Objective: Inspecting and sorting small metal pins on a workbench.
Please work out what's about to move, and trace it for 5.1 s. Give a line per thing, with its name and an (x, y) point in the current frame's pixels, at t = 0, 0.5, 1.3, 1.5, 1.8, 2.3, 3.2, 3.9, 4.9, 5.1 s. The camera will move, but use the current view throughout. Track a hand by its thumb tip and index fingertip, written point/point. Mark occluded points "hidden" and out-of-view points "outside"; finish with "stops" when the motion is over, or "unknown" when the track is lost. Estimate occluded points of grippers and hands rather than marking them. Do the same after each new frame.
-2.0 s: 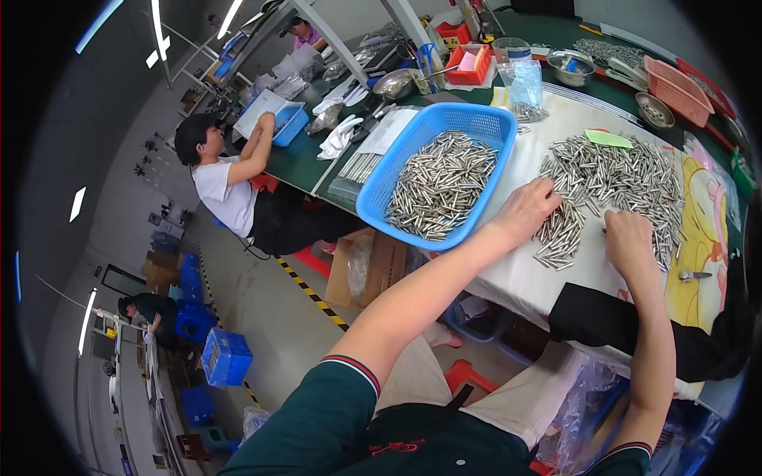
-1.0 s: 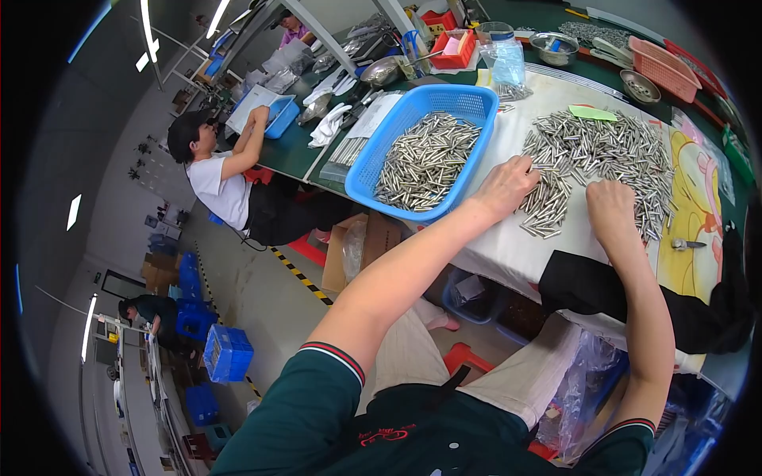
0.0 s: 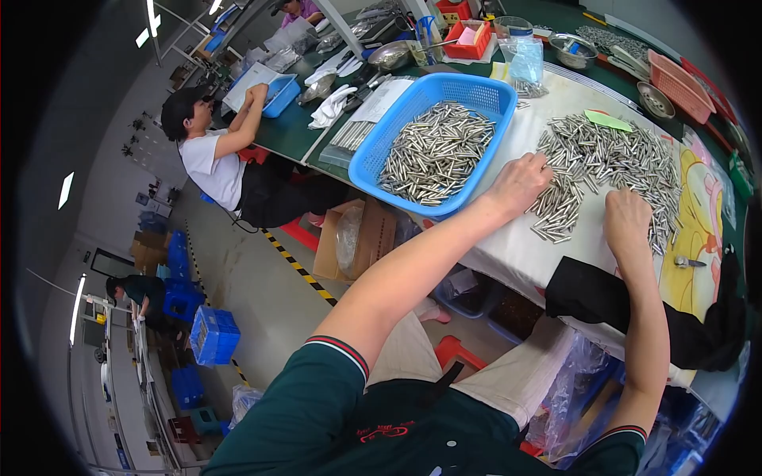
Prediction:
left hand: (535, 180)/(540, 178) (596, 162)/(604, 155) (598, 165)/(604, 157) (597, 165)/(605, 159) (597, 165)/(605, 158) (597, 166)/(603, 159) (593, 164)/(603, 174) (592, 169)/(599, 174) (593, 168)/(605, 163) (595, 170)/(608, 164)
right hand: (616, 209)/(614, 210) (605, 172)/(609, 164) (602, 173)/(607, 164) (603, 174)/(607, 164) (603, 173)/(606, 162) (604, 172)/(608, 167) (599, 174)/(603, 177) (602, 176)/(602, 180) (601, 171)/(608, 175) (601, 173)/(611, 174)

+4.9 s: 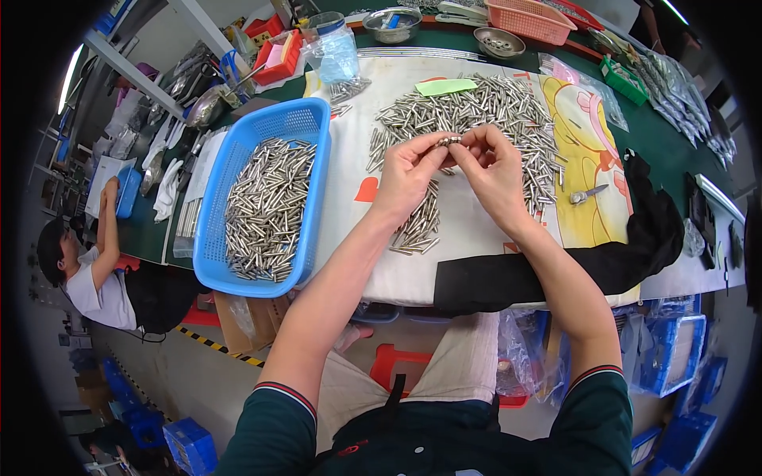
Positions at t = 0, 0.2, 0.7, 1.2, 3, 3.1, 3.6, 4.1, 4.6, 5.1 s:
bunch of small metal pins: (449, 140) (454, 141) (449, 145) (451, 166) (248, 184) hidden hidden hidden hidden hidden
left hand: (441, 148)/(454, 136) (443, 150)/(456, 137) (439, 150)/(452, 148) (437, 161)/(454, 166) (259, 184)/(271, 173) (229, 190)/(222, 171) (384, 199)/(385, 195) (410, 177)/(413, 171) (393, 175)/(399, 163) (380, 176)/(383, 157)
right hand: (450, 148)/(460, 147) (451, 150)/(464, 147) (452, 151)/(461, 147) (451, 154)/(456, 155) (450, 147)/(459, 149) (449, 144)/(456, 147) (450, 170)/(450, 164) (464, 173)/(463, 168) (448, 161)/(443, 158) (464, 170)/(463, 167)

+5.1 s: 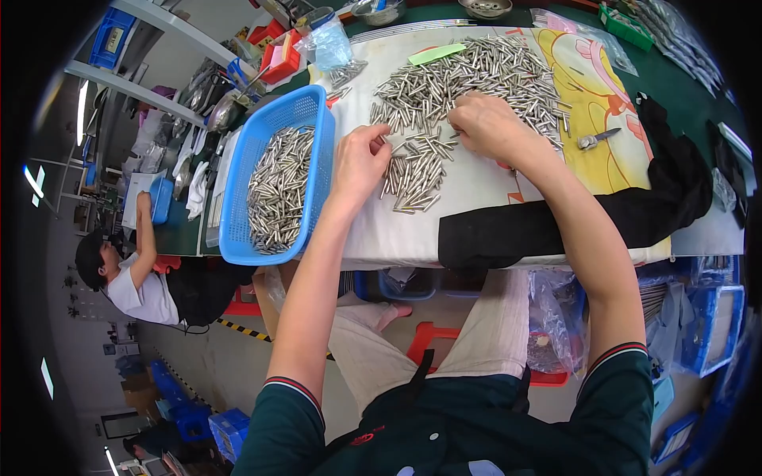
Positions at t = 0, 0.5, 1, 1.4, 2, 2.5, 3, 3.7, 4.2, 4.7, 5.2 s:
left hand: (381, 145)/(382, 128) (378, 141)/(379, 133) (391, 142)/(391, 139) (405, 131)/(405, 125) (410, 132)/(411, 134) (422, 100)/(421, 91) (428, 104)/(429, 93) (423, 107)/(436, 107) (432, 115)/(443, 115) stops
right hand: (462, 129)/(461, 126) (439, 133)/(436, 128) (457, 128)/(458, 125) (457, 126)/(456, 126) (458, 134)/(460, 134) (441, 112)/(440, 105) (439, 107)/(438, 97) (437, 112)/(446, 115) (440, 110)/(446, 116) (437, 112)/(449, 117) (436, 117)/(451, 116)

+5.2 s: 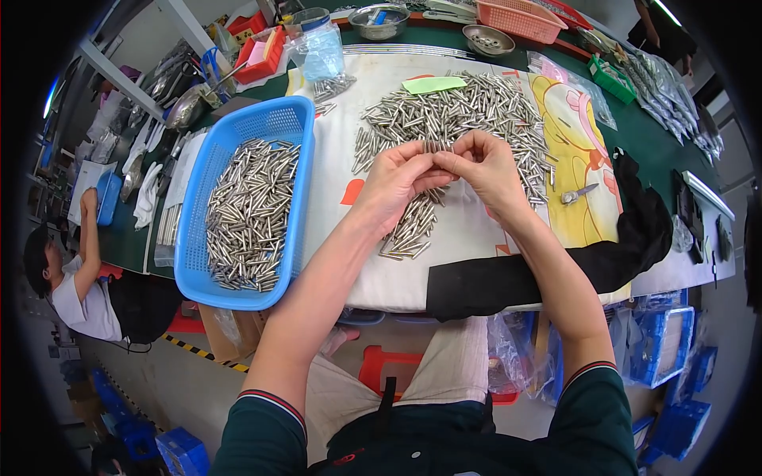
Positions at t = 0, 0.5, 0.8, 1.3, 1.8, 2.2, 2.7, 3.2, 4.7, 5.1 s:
bunch of small metal pins: (433, 148) (438, 156) (441, 160) (439, 163) (436, 163) (433, 164) (274, 159) hidden hidden hidden
left hand: (429, 153)/(443, 156) (424, 157)/(438, 161) (424, 158)/(440, 167) (422, 160)/(439, 171) (416, 159)/(441, 171) (419, 151)/(443, 162) (277, 163)/(297, 162) (342, 189)/(343, 175) (413, 177)/(410, 174) (428, 185)/(425, 182)
right hand: (435, 159)/(448, 159) (447, 148)/(447, 164) (450, 147)/(453, 166) (442, 150)/(455, 165) (439, 153)/(451, 160) (438, 145)/(439, 157) (444, 172)/(441, 164) (450, 177)/(451, 174) (458, 176)/(455, 170) (466, 180)/(461, 176)

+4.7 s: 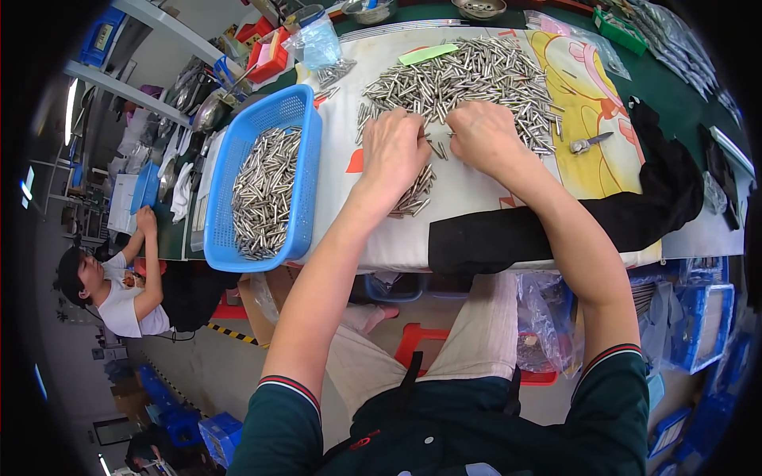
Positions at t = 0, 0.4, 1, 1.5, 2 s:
left hand: (414, 140)/(411, 137) (429, 146)/(426, 143) (438, 152)/(442, 144) (445, 154)/(454, 146) (433, 138)/(433, 130)

